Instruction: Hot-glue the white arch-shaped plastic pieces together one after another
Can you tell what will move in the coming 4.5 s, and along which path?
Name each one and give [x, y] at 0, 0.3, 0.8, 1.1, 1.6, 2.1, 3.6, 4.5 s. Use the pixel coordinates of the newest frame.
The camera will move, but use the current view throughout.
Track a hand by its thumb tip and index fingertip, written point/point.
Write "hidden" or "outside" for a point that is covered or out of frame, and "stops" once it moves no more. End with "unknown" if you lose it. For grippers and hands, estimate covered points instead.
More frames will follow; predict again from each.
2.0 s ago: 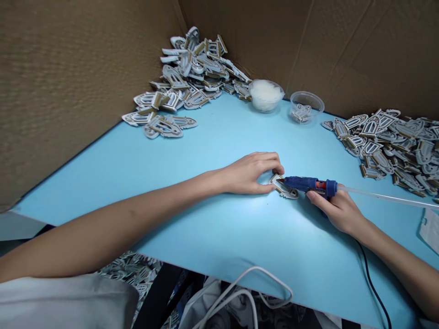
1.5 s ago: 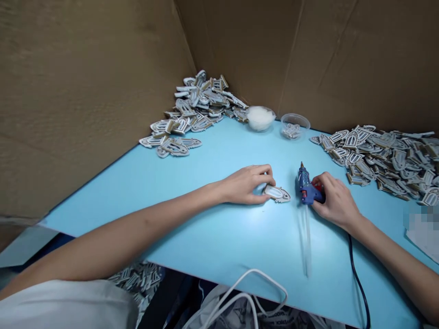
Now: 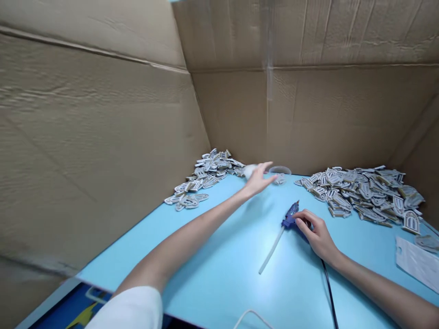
white arch-shaped plastic piece: hidden hidden [231, 197] [247, 209] [243, 212] [250, 224] [253, 232] [262, 229]
translucent plastic insert: hidden hidden hidden hidden [247, 161] [251, 219] [254, 230] hidden
left hand: [274, 174]/[270, 162] [216, 185]/[219, 178] [233, 193]/[239, 189] [249, 212]/[253, 205] [242, 218]/[247, 215] [248, 232]/[262, 209] [250, 240]/[266, 210] [259, 238]/[261, 226]
right hand: [296, 219]/[292, 223] [286, 216]/[282, 218] [253, 168]/[252, 165] [247, 168]/[248, 167] [248, 160]/[246, 161] [253, 220]/[250, 218] [256, 230]/[251, 229] [282, 220]/[287, 231]

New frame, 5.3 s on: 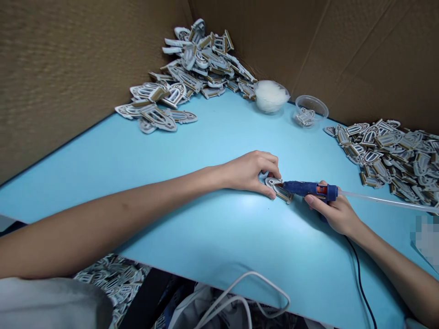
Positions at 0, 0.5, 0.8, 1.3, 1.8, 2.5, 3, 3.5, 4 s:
blue hot glue gun: [310, 190] [311, 190] [329, 185] [330, 189] [313, 191] [314, 190] [313, 190] [318, 188] [314, 190]
white arch-shaped plastic piece: [279, 189] [279, 189] [281, 188] [274, 187] [288, 189] stops
left hand: [278, 199]/[278, 185] [276, 200]/[278, 185] [277, 199]/[284, 182] [270, 179]/[286, 179] [274, 190]/[283, 181] stops
right hand: [302, 194]/[311, 210] [302, 195]/[309, 209] [329, 193]/[310, 196] [328, 195]/[315, 203] [307, 196]/[310, 208] [306, 194]/[310, 208] [306, 195]/[310, 209] [311, 194]/[309, 205] [307, 195]/[304, 204]

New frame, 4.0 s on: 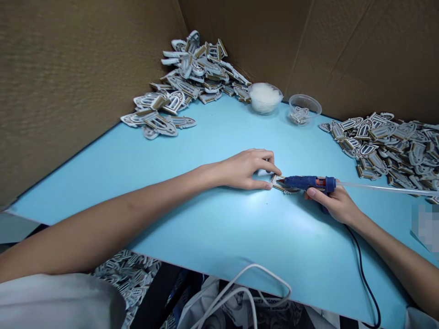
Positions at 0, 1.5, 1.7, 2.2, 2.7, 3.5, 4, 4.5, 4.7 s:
blue hot glue gun: [310, 184] [316, 180] [321, 181] [304, 187] [304, 202] stops
white arch-shaped plastic piece: [285, 185] [283, 186] [281, 186] [278, 176] [310, 170] hidden hidden hidden hidden
white arch-shaped plastic piece: hidden hidden hidden hidden hidden hidden [224, 103] [258, 148] [262, 156]
left hand: [272, 187]/[281, 178] [270, 185]/[282, 177] [267, 183]/[280, 178] [261, 179]/[269, 174] [276, 170]/[282, 156] [184, 106]/[183, 98] [225, 116]/[231, 98] [256, 155]/[264, 138] [256, 162]/[265, 147]
right hand: [303, 188]/[302, 198] [311, 183]/[308, 195] [310, 187]/[317, 190] [311, 196]/[314, 182] [327, 172]/[327, 170] [279, 119]/[273, 118] [267, 94]/[257, 91] [261, 88]/[256, 92] [262, 85]/[258, 90]

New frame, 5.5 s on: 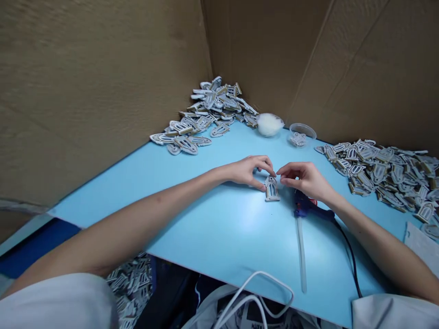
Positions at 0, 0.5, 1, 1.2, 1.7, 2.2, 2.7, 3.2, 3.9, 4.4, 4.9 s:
blue hot glue gun: [304, 205] [304, 205] [304, 205] [304, 205] [304, 205] [308, 191] [302, 188] [301, 188] [301, 190] [301, 191] [317, 187]
white arch-shaped plastic piece: [272, 188] [272, 191] [272, 190] [272, 190] [272, 190] [275, 190] [278, 193] [278, 194] [278, 193] [278, 194] [281, 197]
translucent plastic insert: [279, 181] [273, 189] [273, 190] [272, 190] hidden hidden hidden hidden hidden hidden hidden
left hand: [267, 191]/[275, 180] [267, 191]/[275, 181] [266, 192]/[274, 181] [266, 192]/[274, 182] [265, 194]/[273, 182] [271, 196]/[270, 183] [274, 199]/[274, 185] [275, 198]/[274, 185] [275, 199]/[275, 186] [274, 199]/[274, 186] [275, 201]/[284, 185]
right hand: [281, 182]/[275, 178] [274, 186]/[265, 189] [275, 185]/[270, 189] [275, 185]/[270, 189] [303, 204]/[312, 199] [308, 208]/[306, 202] [299, 199]/[302, 209] [298, 201]/[308, 211] [299, 201]/[308, 211] [299, 202]/[308, 211] [311, 199]/[306, 200]

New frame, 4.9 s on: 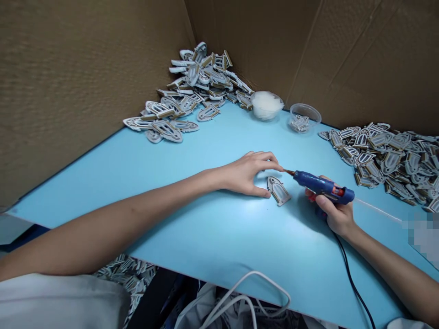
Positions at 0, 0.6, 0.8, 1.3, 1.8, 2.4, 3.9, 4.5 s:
blue hot glue gun: [322, 187] [327, 181] [310, 193] [301, 192] [301, 192] [301, 192] [325, 183] [299, 192]
white arch-shaped plastic piece: [279, 191] [271, 193] [275, 193] [276, 193] [276, 193] [276, 193] [271, 186] [297, 147]
left hand: [272, 196]/[282, 177] [264, 191]/[278, 191] [269, 195]/[274, 189] [273, 196]/[275, 189] [273, 196]/[276, 190] [272, 196]/[275, 189] [263, 196]/[284, 184] [310, 154]/[297, 145]
right hand: [313, 195]/[307, 195] [319, 187]/[312, 195] [304, 199]/[305, 207] [296, 199]/[302, 208] [296, 198]/[301, 209] [296, 198]/[299, 208] [317, 188]/[314, 198] [308, 207]/[306, 195]

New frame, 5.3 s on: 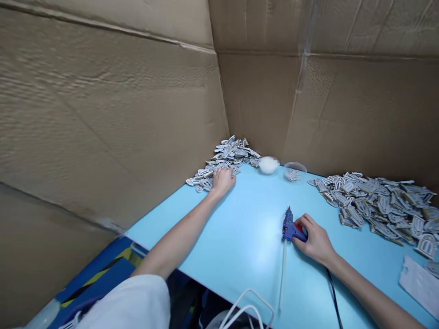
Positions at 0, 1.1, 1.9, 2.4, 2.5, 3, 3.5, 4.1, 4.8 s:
blue hot glue gun: [292, 228] [289, 227] [289, 227] [289, 227] [289, 227] [289, 227] [289, 227] [289, 227] [292, 200]
translucent plastic insert: hidden hidden hidden [262, 163] [262, 161] [276, 180] [268, 199] [269, 202] hidden
left hand: [235, 178]/[236, 175] [260, 197]/[271, 197] [264, 199]/[272, 197] [265, 199]/[272, 198] [265, 199]/[272, 198] [267, 204]/[275, 190] [266, 202]/[274, 188] [266, 204]/[274, 189] [268, 211]/[271, 201]
right hand: [296, 238]/[295, 231] [273, 164]/[270, 166] [269, 165]/[268, 169] [265, 163]/[261, 164] [264, 162]/[262, 164] [275, 176]/[274, 176] [270, 198]/[264, 200] [270, 200]/[267, 197] [291, 210]/[290, 218]

